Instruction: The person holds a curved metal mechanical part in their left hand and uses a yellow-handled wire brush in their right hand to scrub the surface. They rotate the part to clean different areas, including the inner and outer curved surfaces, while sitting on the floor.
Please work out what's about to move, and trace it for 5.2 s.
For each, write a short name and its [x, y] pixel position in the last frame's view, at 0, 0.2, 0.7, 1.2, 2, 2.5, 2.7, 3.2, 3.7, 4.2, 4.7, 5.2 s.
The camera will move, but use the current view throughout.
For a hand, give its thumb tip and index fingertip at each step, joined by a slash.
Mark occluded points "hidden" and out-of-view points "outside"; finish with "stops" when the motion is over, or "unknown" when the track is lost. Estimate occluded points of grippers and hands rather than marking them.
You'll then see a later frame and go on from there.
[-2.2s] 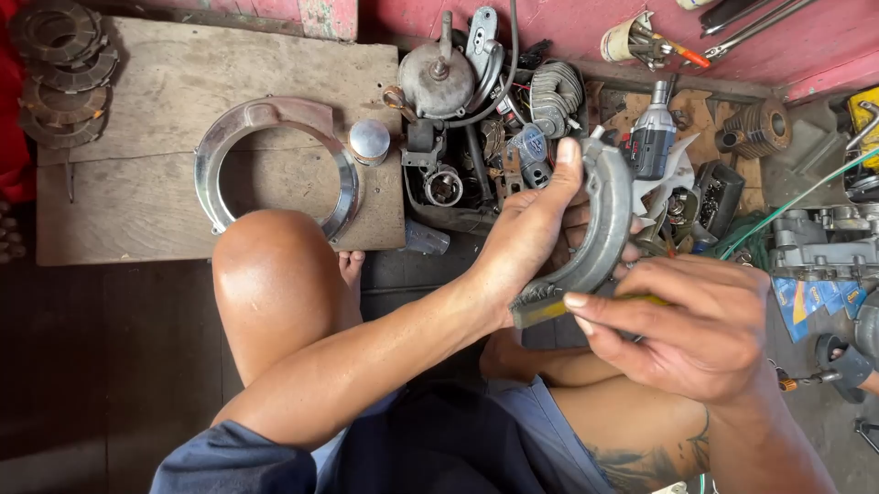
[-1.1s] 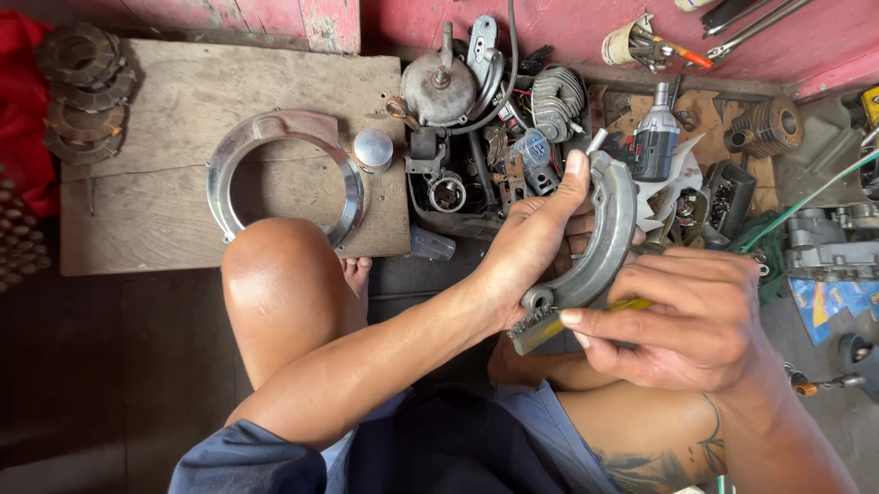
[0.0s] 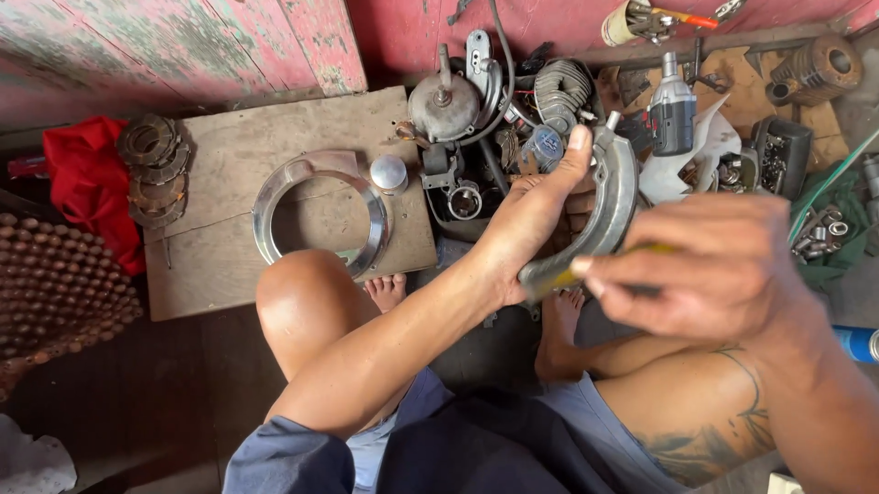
curved gray metal brake shoe: [610, 222] [608, 223] [601, 233] [599, 223] [595, 221] [594, 226] [594, 225] [598, 226] [591, 218] stops
yellow-handled wire brush: [632, 255] [632, 252] [607, 279] [622, 253] [625, 251] [605, 283] [613, 267] [629, 249] [621, 254] [601, 282] [617, 257] [624, 247]
left hand: [583, 129]/[571, 195] [584, 135]/[574, 198] [576, 142]/[596, 205] [570, 139]/[553, 205] [566, 138]/[556, 200] [567, 138]/[598, 198] [561, 135]/[587, 192] [563, 138]/[599, 196] [550, 128]/[610, 173] stops
right hand: [588, 279]/[592, 288] [591, 273]/[596, 282] [566, 300]/[565, 306] [584, 278]/[589, 275] [583, 269]/[585, 257] [562, 300]/[564, 303] [576, 291]/[577, 294] [581, 254]/[577, 257] [578, 276]/[583, 273] [562, 313]/[553, 297] [577, 288]/[580, 278] [583, 276]/[589, 277]

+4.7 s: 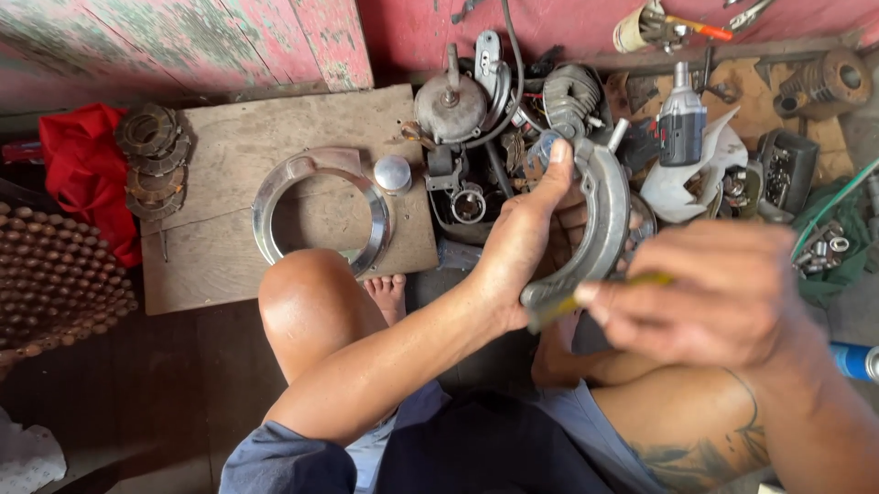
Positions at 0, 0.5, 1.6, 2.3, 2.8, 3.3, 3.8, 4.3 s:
curved gray metal brake shoe: [602, 236] [603, 236] [606, 237] [606, 232] [600, 219] [587, 202] [704, 263] [642, 240]
yellow-handled wire brush: [632, 284] [641, 275] [626, 294] [631, 285] [651, 242] [655, 251] [784, 210] [748, 241]
left hand: [563, 145]/[623, 195] [566, 150]/[622, 196] [565, 149]/[626, 192] [566, 146]/[624, 197] [551, 141]/[613, 181] [527, 146]/[570, 172] [613, 266]/[617, 234] [571, 177]/[590, 176]
right hand: [589, 314]/[593, 303] [596, 303]/[602, 303] [587, 320]/[583, 310] [592, 315]/[600, 311] [621, 255]/[626, 259] [596, 278]/[606, 253] [796, 207]/[741, 197] [748, 263]/[704, 239]

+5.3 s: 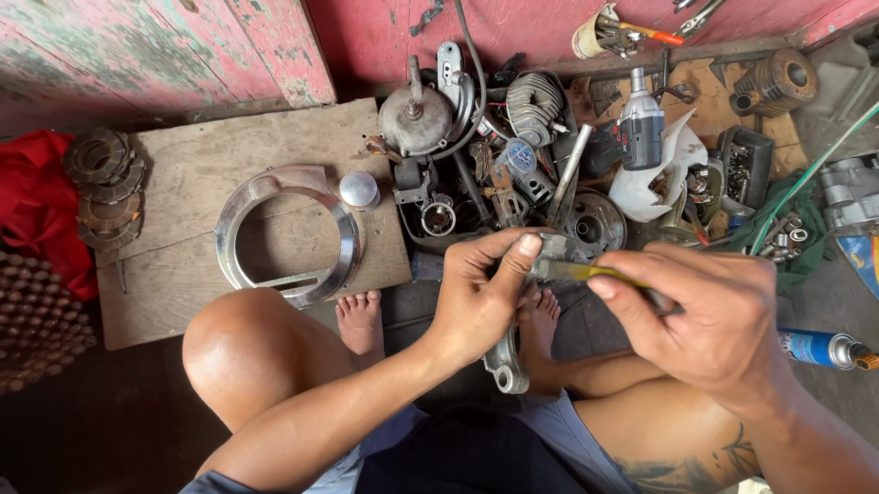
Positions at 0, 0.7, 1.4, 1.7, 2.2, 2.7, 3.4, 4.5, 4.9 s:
curved gray metal brake shoe: [512, 313] [509, 303] [511, 310] [509, 301] [490, 279] [499, 282] [506, 283] [497, 283] [500, 294]
yellow-handled wire brush: [626, 280] [608, 269] [593, 282] [614, 279] [636, 259] [617, 271] [619, 274] [622, 294] [591, 321]
left hand: [536, 238]/[559, 246] [511, 215]/[511, 274] [502, 227]/[518, 285] [500, 217]/[520, 275] [468, 205]/[519, 247] [480, 209]/[523, 253] [488, 210]/[529, 254] [483, 198]/[532, 228] [520, 222]/[575, 224]
right hand: [597, 277]/[604, 264] [581, 263]/[601, 257] [561, 268]/[577, 272] [579, 263]/[597, 267] [603, 238]/[616, 247] [580, 255]/[600, 265] [582, 254]/[609, 271] [601, 292]/[606, 310] [562, 327]/[587, 344]

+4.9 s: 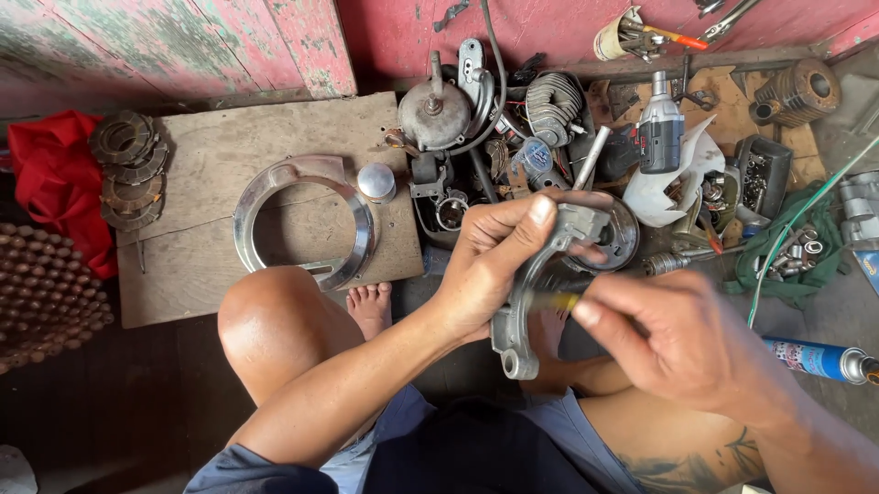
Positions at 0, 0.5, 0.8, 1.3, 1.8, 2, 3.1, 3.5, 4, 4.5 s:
yellow-handled wire brush: [611, 312] [617, 296] [607, 320] [622, 297] [606, 319] [609, 318] [634, 289] [634, 271] [616, 265] [634, 262]
left hand: [550, 207]/[602, 213] [569, 204]/[612, 213] [569, 202]/[610, 207] [565, 203]/[605, 209] [565, 201]/[602, 208] [572, 207]/[610, 210] [549, 195]/[596, 217] [541, 194]/[588, 218] [538, 204]/[570, 244] [517, 191]/[546, 217]
right hand: [582, 316]/[606, 335] [590, 292]/[614, 305] [573, 324]/[602, 333] [594, 295]/[622, 308] [573, 326]/[603, 336] [574, 321]/[604, 333] [605, 283]/[629, 295] [601, 264]/[627, 278] [589, 258]/[614, 276] [602, 246]/[625, 271]

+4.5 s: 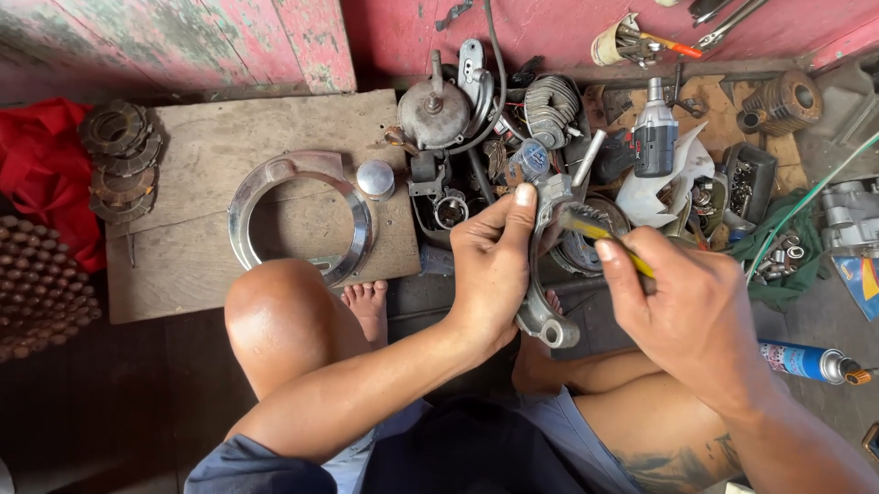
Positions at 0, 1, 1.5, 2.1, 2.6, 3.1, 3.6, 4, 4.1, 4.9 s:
curved gray metal brake shoe: [534, 266] [535, 272] [538, 282] [546, 282] [541, 275] [548, 295] [550, 281] [531, 254] [531, 254] [566, 290]
yellow-handled wire brush: [640, 263] [643, 266] [616, 271] [626, 273] [635, 273] [624, 277] [643, 261] [680, 249] [696, 255] [653, 281]
left hand: [528, 191]/[556, 218] [526, 195]/[557, 216] [533, 203]/[554, 238] [548, 205]/[575, 230] [539, 195]/[549, 245] [555, 216]/[581, 227] [554, 209]/[583, 235] [520, 178]/[562, 182] [525, 180]/[561, 173] [577, 215]/[627, 229]
right hand: [609, 247]/[631, 272] [617, 242]/[641, 272] [586, 254]/[614, 273] [595, 255]/[624, 281] [600, 252]/[629, 282] [586, 263]/[619, 293] [628, 252]/[664, 295] [654, 223]/[667, 259] [683, 250]/[673, 298] [627, 276]/[656, 311]

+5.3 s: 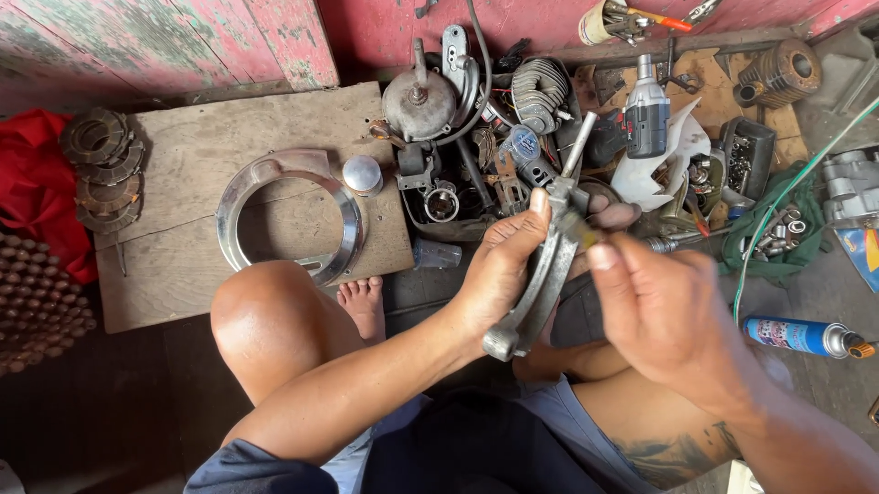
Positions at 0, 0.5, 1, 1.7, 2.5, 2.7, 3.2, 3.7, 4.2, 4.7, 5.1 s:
curved gray metal brake shoe: [545, 274] [536, 264] [532, 261] [500, 203] [566, 296] [595, 256] [493, 209] [475, 187] [470, 188] [451, 171] [467, 183]
yellow-handled wire brush: [618, 266] [614, 273] [598, 330] [586, 292] [637, 233] [698, 178] [589, 250] [565, 278] [553, 292] [537, 255] [537, 255]
left hand: [546, 200]/[605, 206] [536, 186]/[595, 189] [554, 187]/[582, 169] [478, 134]/[504, 109] [586, 224]/[620, 244] [506, 150]/[586, 191] [470, 161]/[527, 206] [453, 143]/[508, 183] [449, 137]/[491, 184] [416, 126]/[480, 161] [432, 147]/[498, 168]
right hand: [600, 256]/[625, 294] [590, 261]/[617, 308] [559, 252]/[581, 315] [576, 269]/[589, 280] [603, 244]/[617, 243] [680, 187]/[660, 197] [574, 250]/[564, 249] [565, 303]/[558, 251] [571, 311]/[526, 257] [584, 317]/[547, 255] [570, 323]/[539, 239]

